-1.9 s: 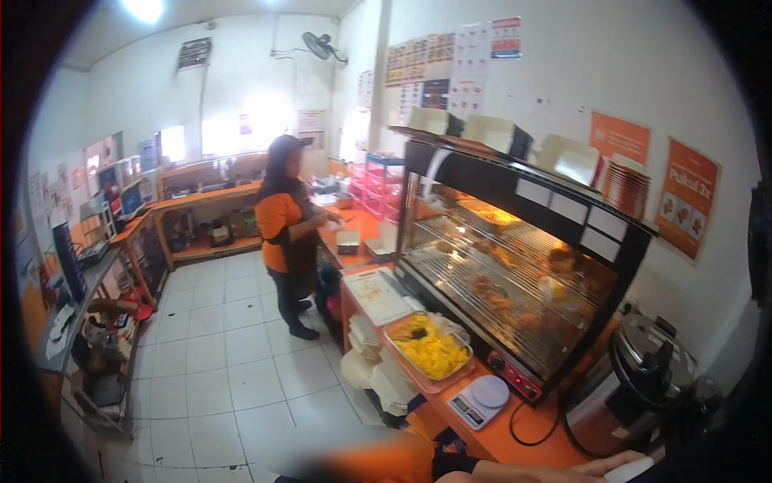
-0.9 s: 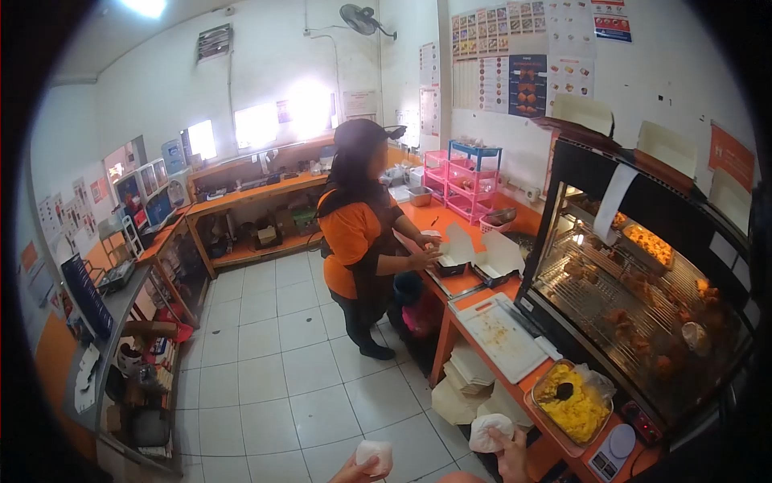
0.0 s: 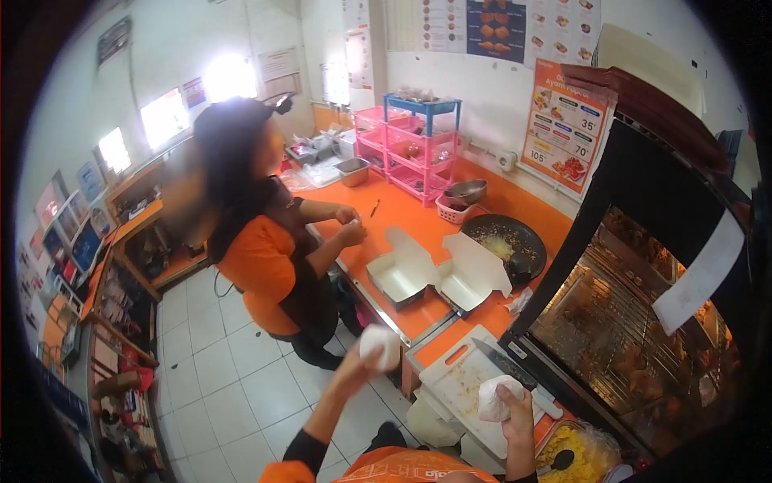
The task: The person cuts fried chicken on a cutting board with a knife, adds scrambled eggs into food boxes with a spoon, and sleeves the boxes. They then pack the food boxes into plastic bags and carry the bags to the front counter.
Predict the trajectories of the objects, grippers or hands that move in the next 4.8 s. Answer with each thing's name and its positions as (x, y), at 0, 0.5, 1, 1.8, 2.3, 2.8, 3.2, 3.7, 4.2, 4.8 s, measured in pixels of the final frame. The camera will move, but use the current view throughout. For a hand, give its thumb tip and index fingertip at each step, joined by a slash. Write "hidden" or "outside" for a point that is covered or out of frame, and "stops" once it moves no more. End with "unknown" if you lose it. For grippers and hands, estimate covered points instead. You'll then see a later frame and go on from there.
white wrapped rice portion: (380, 348) (390, 270) (386, 261) stops
white wrapped rice portion: (499, 397) (488, 314) (490, 304) (458, 280) stops
sliding glass door of the food warmer: (697, 411) (697, 411) (697, 411) (697, 411) (697, 411) (697, 411) (697, 411) (697, 411) (699, 417) (679, 385)
left hand: (380, 346)/(387, 336) (400, 280)/(402, 261) (472, 309)/(486, 292) (426, 325)/(440, 299) (461, 358)/(480, 349) (577, 470)/(590, 463) outside outside outside (555, 472)/(557, 472)
right hand: (498, 389)/(500, 381) (497, 313)/(499, 311) (491, 314)/(501, 314) (462, 278)/(475, 284) (529, 380)/(533, 373) (628, 449)/(631, 443) outside/(585, 479) outside/(649, 463) unknown

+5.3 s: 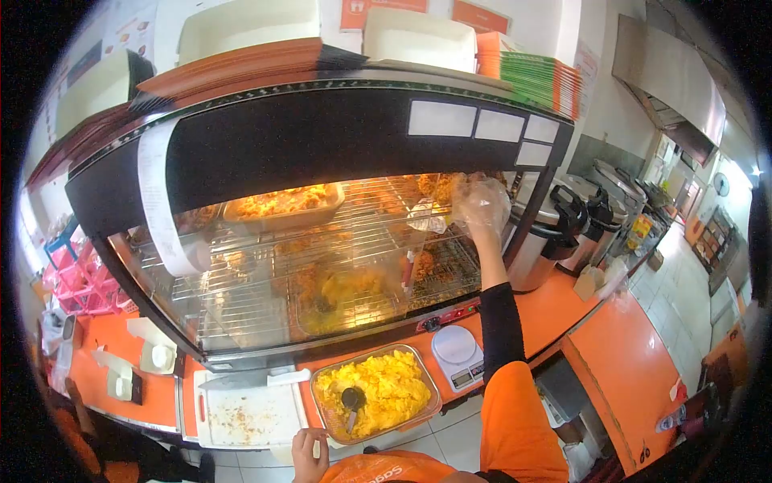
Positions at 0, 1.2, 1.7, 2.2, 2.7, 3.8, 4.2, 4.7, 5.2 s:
fried chicken fillet: (449, 191) (241, 411) (242, 411) (234, 409) (229, 406) (223, 407) stops
fried chicken fillet: hidden hidden hidden hidden (323, 380) (257, 419) stops
white-handled knife: (259, 380) (259, 380) (259, 380) (259, 380) (259, 380) (255, 405) (255, 418) (253, 419) (264, 422)
left hand: (321, 439)/(318, 431) (222, 447)/(217, 438) (248, 427)/(223, 405) (249, 428)/(219, 411) (239, 414)/(231, 399) (206, 413)/(188, 396) (211, 376)/(211, 383) stops
right hand: (461, 180)/(476, 185) (238, 410)/(238, 403) (480, 262)/(482, 258) (490, 195)/(490, 187) (327, 388)/(332, 376) (262, 414)/(260, 400) (289, 427)/(271, 419) (281, 425)/(262, 422) (299, 430)/(280, 431)

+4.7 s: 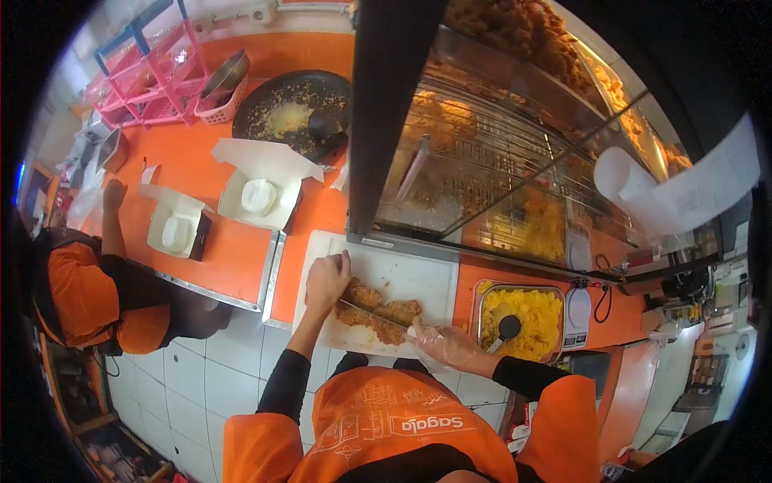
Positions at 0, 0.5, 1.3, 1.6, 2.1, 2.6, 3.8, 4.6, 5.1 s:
white-handled knife: (388, 320) (387, 319) (393, 312) (393, 312) (394, 315) (400, 310) (400, 310) (395, 337) (401, 331)
left hand: (345, 250)/(342, 265) (349, 252)/(343, 265) (349, 245)/(344, 265) (340, 246)/(339, 269) (342, 243)/(340, 261) (365, 247)/(352, 266) (355, 244)/(346, 260) (334, 259)/(334, 278) (331, 262)/(332, 280)
right hand: (430, 340)/(407, 329) (423, 336)/(400, 333) (423, 340)/(423, 316) (423, 339)/(425, 316) (422, 339)/(417, 315) (431, 334)/(431, 312) (425, 327)/(426, 310) (428, 356)/(427, 339) (427, 349)/(420, 330)

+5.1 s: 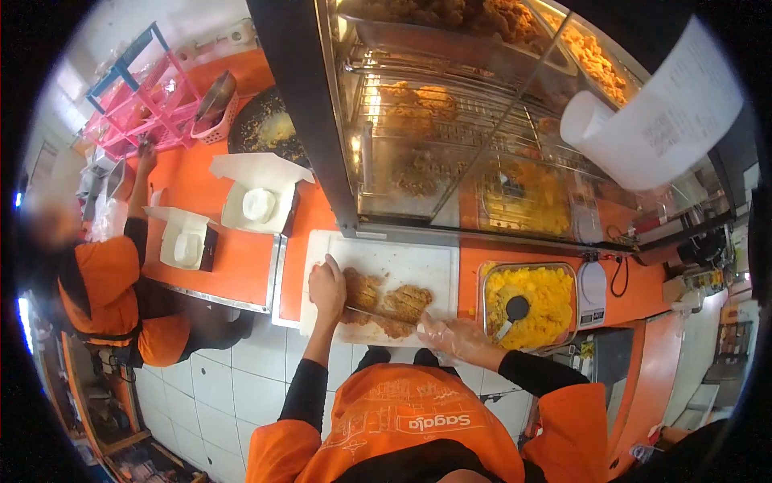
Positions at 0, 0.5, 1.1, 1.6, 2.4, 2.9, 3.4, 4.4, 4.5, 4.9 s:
fried chicken fillet: (359, 296) (359, 296) (359, 296) (359, 296) (359, 296) (359, 296) (359, 296) (356, 302) (355, 299) (213, 278)
fried chicken fillet: (403, 309) (403, 309) (403, 309) (403, 309) (403, 309) (402, 310) (259, 239) (274, 211) stops
white-handled knife: (392, 318) (387, 317) (388, 325) (390, 320) (384, 252) (395, 255) stops
left hand: (328, 258)/(333, 276) (324, 260)/(328, 278) (324, 268)/(328, 285) (330, 263)/(330, 279) (289, 335)/(299, 351) (271, 344)/(283, 361) (266, 353)/(278, 370) (259, 366)/(273, 381) (261, 369)/(275, 385) (252, 387)/(270, 399)
right hand: (430, 336)/(422, 317) (424, 344)/(427, 322) (425, 346)/(426, 327) (430, 340)/(424, 326) (407, 291)/(414, 262) (385, 334)/(398, 297) (256, 255)/(245, 229) (342, 321)/(338, 288) (344, 311)/(341, 290) (207, 285)/(199, 272)

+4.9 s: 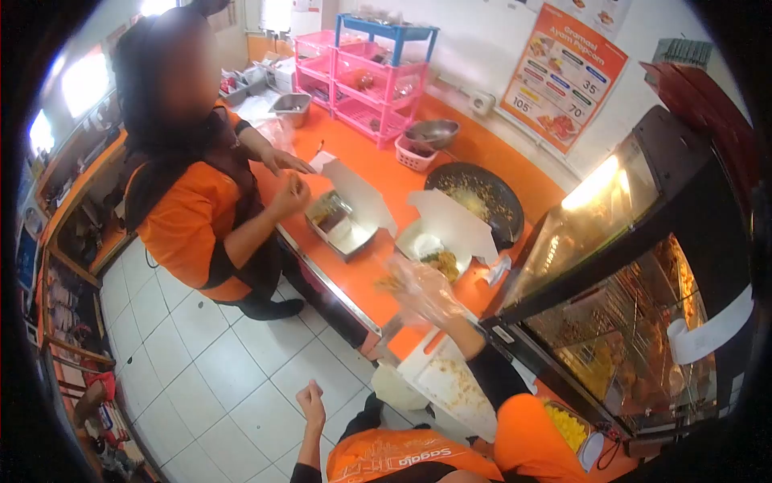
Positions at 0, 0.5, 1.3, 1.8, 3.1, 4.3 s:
fried chicken fillet: (396, 283) (350, 237) (343, 226) (339, 219) stops
long paper receipt: (716, 324) (716, 324) (716, 324) (716, 324) (716, 324) (425, 361)
sliding glass door of the food warmer: (627, 356) (627, 356) (627, 356) (627, 356) (662, 377) (675, 387)
left hand: (310, 380)/(316, 399) (291, 401)/(298, 419) (511, 430)/(522, 429) (554, 428)/(562, 424) (644, 357)/(648, 343) (419, 359)/(427, 319)
right hand: (396, 285)/(394, 270) (345, 225)/(344, 212) (539, 451)/(513, 445) (607, 444)/(580, 442) (668, 426)/(674, 436) (612, 406)/(619, 399)

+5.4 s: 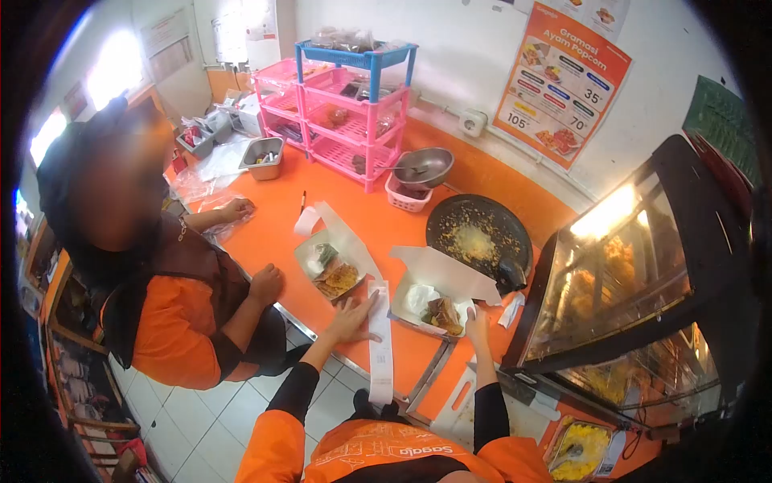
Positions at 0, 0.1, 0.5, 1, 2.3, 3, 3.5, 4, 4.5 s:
black pen: (303, 202) (303, 202) (303, 202) (299, 194) (400, 344) (405, 337) (404, 344) (399, 343) (393, 339)
open paper food box: (437, 299) (432, 296) (424, 285) stops
right hand: (467, 307)/(470, 305) (461, 304)/(464, 304) (392, 279)/(397, 275) (296, 205)/(298, 203) (397, 342)/(403, 345) (402, 335)/(408, 340) (402, 341)/(408, 346) (395, 340)/(401, 345) (389, 338)/(395, 343)

